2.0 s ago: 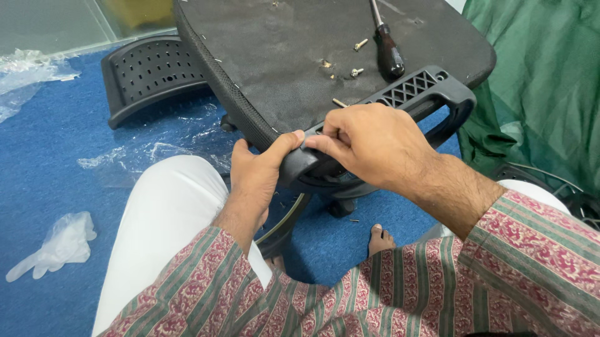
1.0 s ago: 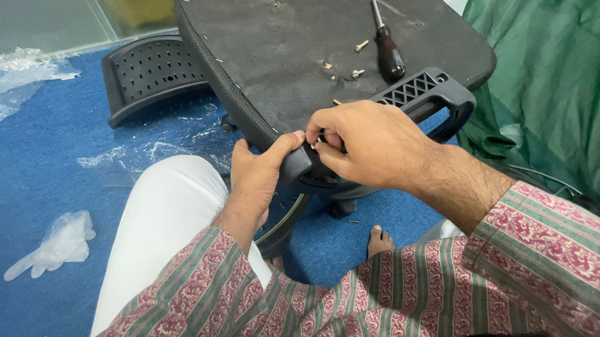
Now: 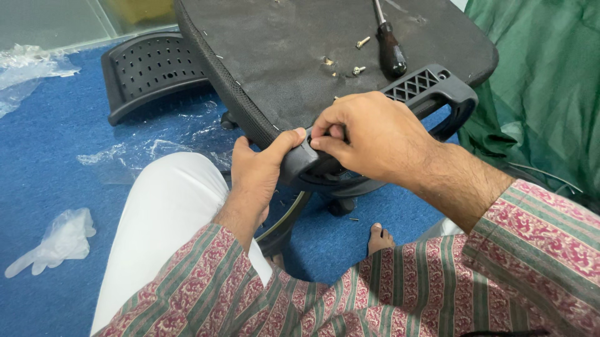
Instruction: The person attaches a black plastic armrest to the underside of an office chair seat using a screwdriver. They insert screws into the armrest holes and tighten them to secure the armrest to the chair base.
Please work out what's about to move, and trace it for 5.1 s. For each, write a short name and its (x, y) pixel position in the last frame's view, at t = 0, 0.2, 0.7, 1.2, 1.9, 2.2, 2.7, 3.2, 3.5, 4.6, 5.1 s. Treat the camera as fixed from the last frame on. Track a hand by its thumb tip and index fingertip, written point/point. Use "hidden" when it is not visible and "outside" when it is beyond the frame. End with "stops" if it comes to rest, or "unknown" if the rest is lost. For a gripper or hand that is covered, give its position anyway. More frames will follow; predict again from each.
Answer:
black-handled screwdriver: (385, 32) (385, 32) (385, 32) (385, 32) (385, 32) (387, 34) (490, 5) (424, 103) (451, 86) (411, 56) (406, 56)
black plastic armrest: (394, 97) (392, 99) (393, 97) (393, 96) (378, 122) (378, 122) (375, 121) (352, 135) (354, 135) (357, 137) (354, 140)
left hand: (300, 133)/(264, 135) (299, 132)/(268, 134) (298, 132)/(267, 134) (297, 132)/(268, 135) (298, 135)/(263, 137) (297, 135)/(265, 136) (292, 134)/(265, 134) (297, 139)/(286, 133) (297, 138)/(278, 140) (306, 162)/(273, 134) (304, 162)/(273, 138)
right hand: (320, 146)/(321, 138) (321, 146)/(324, 140) (320, 147)/(312, 136) (311, 142)/(332, 137) (381, 77)/(409, 82) (404, 54)/(413, 73) (541, 43)/(490, 38) (422, 85)/(411, 87) (396, 89)/(415, 61) (360, 74)/(375, 41) (351, 85)/(368, 55)

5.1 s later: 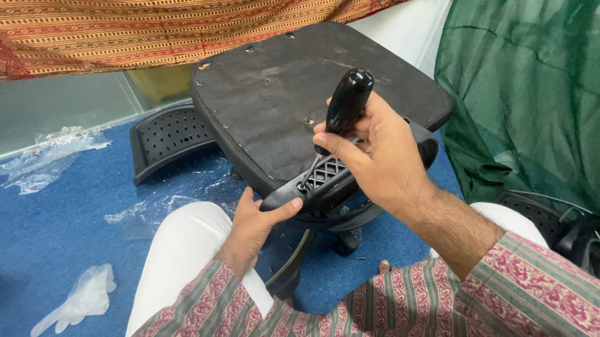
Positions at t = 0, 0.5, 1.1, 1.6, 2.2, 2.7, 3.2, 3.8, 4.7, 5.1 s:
black-handled screwdriver: (330, 134) (322, 136) (324, 141) (325, 138) (324, 138) (323, 140) (323, 140) (322, 141) stops
black plastic armrest: (341, 178) (339, 178) (347, 176) (347, 175) (350, 169) (350, 171) (351, 172) (349, 173) (350, 175) (345, 180)
left hand: (296, 202)/(271, 182) (295, 204)/(273, 183) (298, 206)/(272, 183) (297, 204)/(272, 184) (296, 204)/(272, 184) (297, 204)/(267, 185) (296, 203)/(266, 185) (297, 203)/(258, 189) (298, 204)/(265, 186) (298, 205)/(271, 186)
right hand: (321, 139)/(332, 114) (315, 136)/(338, 42) (313, 121)/(340, 49) (324, 123)/(347, 63) (330, 120)/(346, 60) (326, 124)/(341, 65) (330, 124)/(343, 67) (325, 130)/(337, 70) (330, 112)/(327, 67) (323, 116)/(341, 81)

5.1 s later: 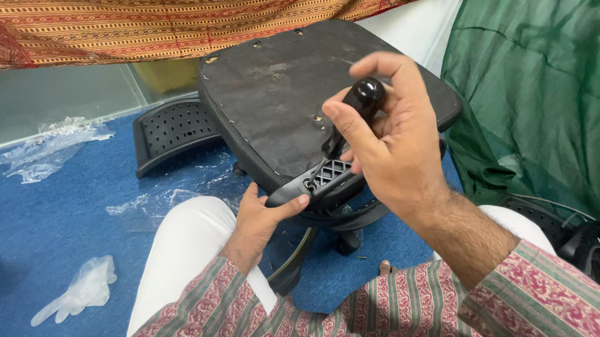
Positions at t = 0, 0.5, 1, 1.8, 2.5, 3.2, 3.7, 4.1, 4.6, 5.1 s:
black plastic armrest: (351, 176) (359, 163) (359, 166) (360, 166) (361, 161) (359, 165) stops
left hand: (303, 200)/(274, 180) (302, 199)/(271, 179) (303, 201)/(276, 180) (303, 199)/(271, 180) (301, 198)/(254, 185) (299, 184)/(269, 177) (298, 184)/(265, 179) (296, 184)/(276, 176) stops
right hand: (335, 109)/(354, 73) (347, 95)/(360, 63) (336, 103)/(345, 63) (359, 103)/(360, 50) (344, 103)/(352, 55) (332, 102)/(352, 54) (336, 119)/(350, 71) (340, 112)/(352, 76) (334, 127)/(342, 84) (344, 113)/(351, 78)

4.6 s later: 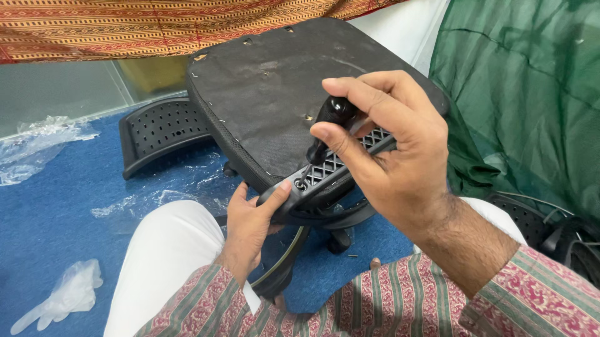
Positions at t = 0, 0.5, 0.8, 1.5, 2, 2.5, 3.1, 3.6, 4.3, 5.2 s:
black-handled screwdriver: (321, 146) (323, 148) (325, 143) (322, 145) (321, 141) (317, 144) (323, 143) (322, 133) (324, 139) (320, 141)
right hand: (323, 128)/(330, 84) (332, 114)/(339, 79) (345, 113)/(347, 73) (328, 118)/(348, 79) (327, 110)/(335, 68) (319, 110)/(354, 81) (325, 115)/(345, 75) (346, 109)/(351, 55) (326, 106)/(339, 59) (344, 108)/(346, 70)

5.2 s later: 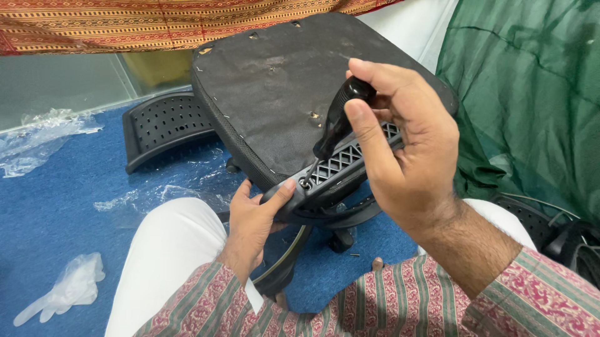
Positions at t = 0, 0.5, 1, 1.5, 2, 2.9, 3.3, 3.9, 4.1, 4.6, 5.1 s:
black-handled screwdriver: (329, 140) (329, 141) (320, 147) hidden (381, 123) (369, 115) (369, 121) stops
silver screw with washer: hidden hidden hidden (344, 94) (344, 94) (344, 94) (344, 94) (344, 94) (344, 94) (341, 100) (356, 113)
left hand: (290, 185)/(254, 179) (290, 185)/(265, 174) (291, 185)/(261, 175) (290, 184)/(267, 174) (311, 209)/(235, 165) (311, 205)/(234, 165) (310, 202)/(231, 170) (308, 193)/(228, 174) (309, 192)/(229, 173) (311, 193)/(230, 173) (313, 193)/(233, 177)
right hand: (353, 108)/(356, 69) (358, 109)/(358, 67) (344, 109)/(355, 70) (390, 92)/(397, 93) (387, 98)/(396, 101) (384, 99)/(399, 87) (366, 96)/(371, 87) (326, 136)/(343, 135) (337, 112)/(339, 109) (347, 105)/(345, 98) (354, 124)/(350, 109)

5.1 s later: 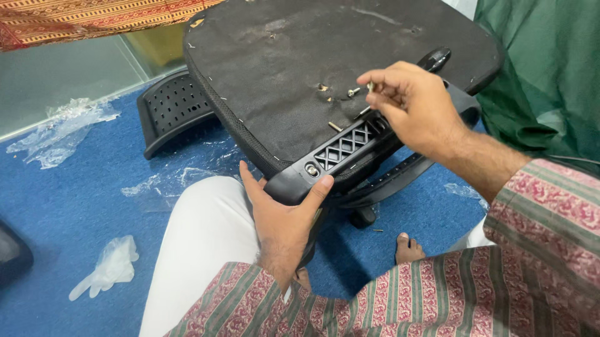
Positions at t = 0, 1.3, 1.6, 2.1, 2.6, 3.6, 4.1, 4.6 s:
black plastic armrest: (377, 137) (328, 140) (331, 149) (329, 141) stops
silver screw with washer: (370, 88) (364, 132) (352, 118) (331, 124) (330, 132) (337, 125) (328, 128) hidden
left hand: (327, 182)/(242, 169) (263, 143)/(277, 157) (292, 146)/(307, 161) (287, 148)/(306, 156) (284, 144)/(303, 158) (276, 146)/(305, 161) stops
right hand: (369, 100)/(363, 83) (358, 133)/(353, 131) (348, 123)/(345, 115) (333, 128)/(336, 113) (334, 134)/(333, 122) (347, 113)/(348, 109) (335, 126)/(335, 116) (326, 127)/(331, 122)

